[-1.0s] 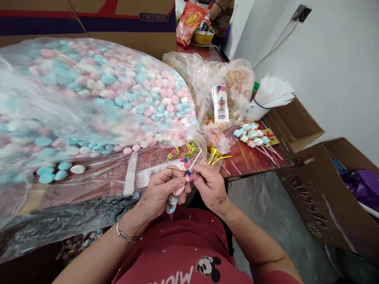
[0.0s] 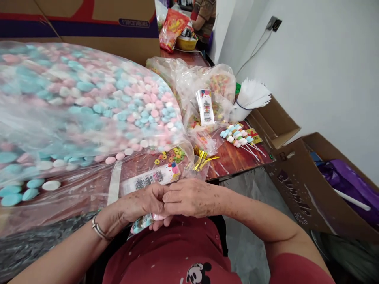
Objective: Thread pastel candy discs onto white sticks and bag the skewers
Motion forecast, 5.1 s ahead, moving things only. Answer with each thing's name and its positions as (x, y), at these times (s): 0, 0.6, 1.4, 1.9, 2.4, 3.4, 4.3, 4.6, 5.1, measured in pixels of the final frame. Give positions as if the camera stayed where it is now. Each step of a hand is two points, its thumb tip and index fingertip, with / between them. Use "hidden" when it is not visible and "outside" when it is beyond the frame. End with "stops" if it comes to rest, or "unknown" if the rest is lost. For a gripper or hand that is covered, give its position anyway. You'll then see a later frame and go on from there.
bagged pastel candy skewer: (148, 220) (166, 165) (106, 178) hidden hidden hidden hidden hidden hidden
gold twist tie: (166, 167) (170, 156) (103, 220) hidden hidden hidden hidden hidden hidden
clear printed candy sleeve: (150, 179) (150, 179) (150, 179) (150, 179) (144, 179) (152, 175) (155, 175) (155, 176) (147, 190)
left hand: (171, 220)/(170, 220) (172, 179)/(172, 178) (111, 191)/(113, 186) unknown
right hand: (166, 215)/(166, 212) (173, 154)/(170, 162) (110, 208)/(107, 213) (169, 166)/(171, 170) (160, 170)/(159, 171) (162, 171)/(159, 173) (165, 172)/(159, 171) (166, 170)/(166, 176) (245, 146)/(247, 141)

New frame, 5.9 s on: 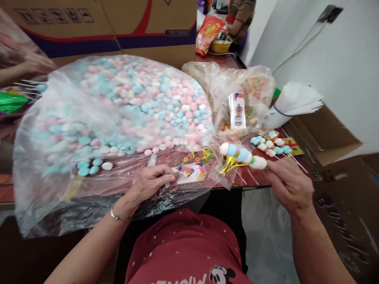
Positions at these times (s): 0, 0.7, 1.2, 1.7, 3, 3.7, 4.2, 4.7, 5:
clear printed candy sleeve: (170, 177) (169, 182) (172, 181) (170, 182) hidden (162, 151) (162, 155) (167, 152) (173, 152)
pastel candy skewer: (243, 155) (206, 174) (203, 178) (203, 179) (189, 189) (189, 172) (182, 175) (183, 176) (186, 171)
left hand: (176, 177)/(172, 181) (172, 182)/(168, 188) stops
right hand: (265, 169)/(257, 163) (232, 174)/(225, 171) (230, 176)/(225, 174) (227, 176)/(223, 176) (209, 191)/(209, 199) (202, 191)/(196, 197) (201, 192)/(195, 187) (193, 192)/(189, 200) (194, 195)/(190, 197)

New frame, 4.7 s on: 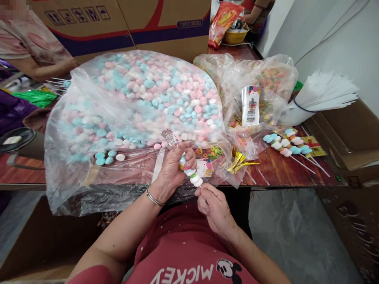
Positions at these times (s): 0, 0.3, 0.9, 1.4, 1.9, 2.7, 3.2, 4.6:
clear printed candy sleeve: (176, 147) (182, 147) (172, 150) (177, 155) (172, 148) (172, 155) (184, 161) (180, 162)
pastel candy skewer: (191, 171) (193, 167) (188, 171) (192, 171) (188, 169) (190, 170) (189, 168) (181, 164)
left hand: (187, 143)/(192, 147) (202, 159)/(200, 159) (184, 140)/(179, 147) (187, 145)/(184, 154) (174, 140)/(181, 143) (182, 142)/(181, 153) (199, 156)/(196, 166) (170, 138)/(173, 142)
right hand: (200, 188)/(196, 196) (201, 191)/(197, 193) (202, 190)/(197, 192) (202, 188)/(198, 193) (200, 189)/(196, 197) (202, 186)/(197, 193) (201, 188)/(195, 186) (201, 187)/(198, 192)

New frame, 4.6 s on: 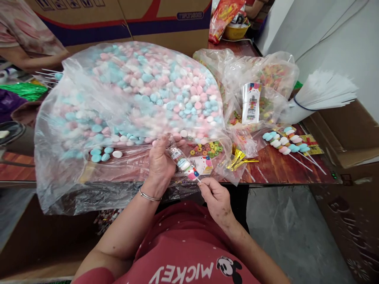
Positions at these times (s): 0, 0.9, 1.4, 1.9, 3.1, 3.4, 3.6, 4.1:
clear printed candy sleeve: (179, 159) (185, 155) (185, 149) (191, 147) (176, 206) (189, 202) (196, 198) (192, 204)
pastel candy skewer: (181, 161) (185, 156) (186, 151) (191, 149) (176, 206) (189, 203) (190, 203) (192, 205)
left hand: (169, 135)/(173, 138) (201, 155)/(196, 164) (202, 156)/(197, 170) (204, 168)/(201, 178) (201, 195)/(195, 208) (205, 197)/(194, 208) (208, 196)/(198, 207) (211, 198)/(203, 205)
right hand: (200, 184)/(198, 189) (196, 177)/(195, 187) (197, 182)/(193, 187) (211, 177)/(207, 172) (197, 201)/(199, 202) (206, 194)/(206, 199) (209, 192)/(210, 198) (214, 195)/(212, 196)

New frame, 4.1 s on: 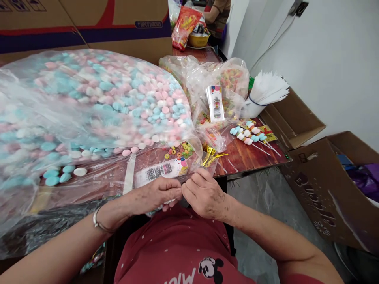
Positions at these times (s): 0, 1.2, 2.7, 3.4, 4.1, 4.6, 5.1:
clear printed candy sleeve: (166, 204) (165, 188) (178, 164) (141, 188) hidden hidden hidden
pastel candy skewer: (166, 205) (165, 188) hidden (141, 188) hidden hidden hidden
gold twist tie: hidden (231, 150) hidden (144, 167) hidden hidden hidden
clear printed candy sleeve: (160, 171) (160, 171) (160, 171) (160, 171) (160, 171) (160, 171) (163, 162)
left hand: (184, 194)/(178, 203) (174, 176)/(169, 179) (173, 169)/(176, 173) (107, 186)/(144, 191) unknown
right hand: (186, 191)/(186, 193) (231, 155)/(226, 153) (180, 167)/(179, 172) (152, 165)/(152, 172) (177, 163)/(178, 163) (179, 159)/(178, 166) (176, 162)/(176, 147)

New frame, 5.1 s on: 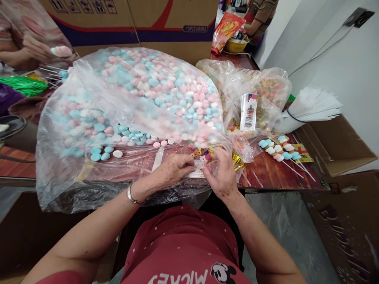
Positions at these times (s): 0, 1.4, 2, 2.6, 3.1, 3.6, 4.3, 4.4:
clear printed candy sleeve: (192, 163) (186, 178) (177, 172) (176, 176) (177, 174) (177, 178) (173, 179) (174, 179)
pastel candy skewer: hidden (274, 152) (258, 161) (218, 166) (215, 172) (210, 178) (198, 184) (201, 183)
left hand: (193, 168)/(193, 172) (196, 181)/(193, 184) (183, 170)/(180, 174) (180, 177)/(178, 181) (180, 174)/(174, 180) (182, 177)/(175, 182) (181, 178)/(173, 180) (181, 176)/(174, 179)
right hand: (205, 165)/(208, 150) (288, 161)/(284, 161) (285, 175)/(277, 169) (251, 173)/(244, 170) (247, 178)/(240, 176) (239, 180)/(235, 184) (225, 189)/(223, 194) (226, 189)/(222, 194)

